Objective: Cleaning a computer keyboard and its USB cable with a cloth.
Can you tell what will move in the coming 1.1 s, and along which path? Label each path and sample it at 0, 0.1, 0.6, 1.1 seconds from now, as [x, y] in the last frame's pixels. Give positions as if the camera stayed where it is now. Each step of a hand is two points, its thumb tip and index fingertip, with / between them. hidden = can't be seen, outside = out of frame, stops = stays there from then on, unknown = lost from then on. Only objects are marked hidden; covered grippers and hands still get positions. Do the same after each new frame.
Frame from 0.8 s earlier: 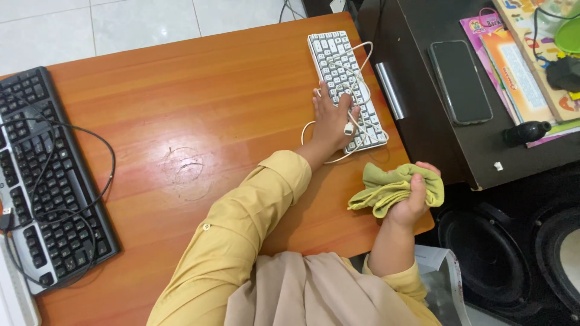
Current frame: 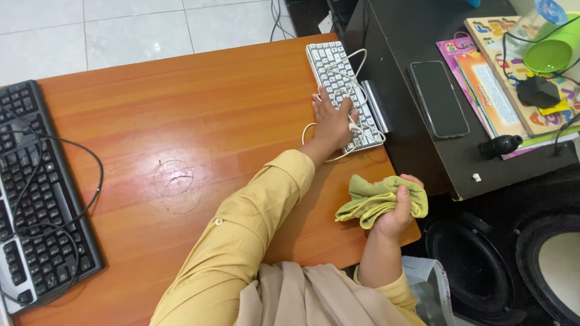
white USB cable: [353, 118] [356, 121] [333, 142] [327, 143]
left hand: [356, 111]/[349, 104] [358, 111]/[351, 103] [319, 135]/[341, 117] [315, 140]/[316, 136]

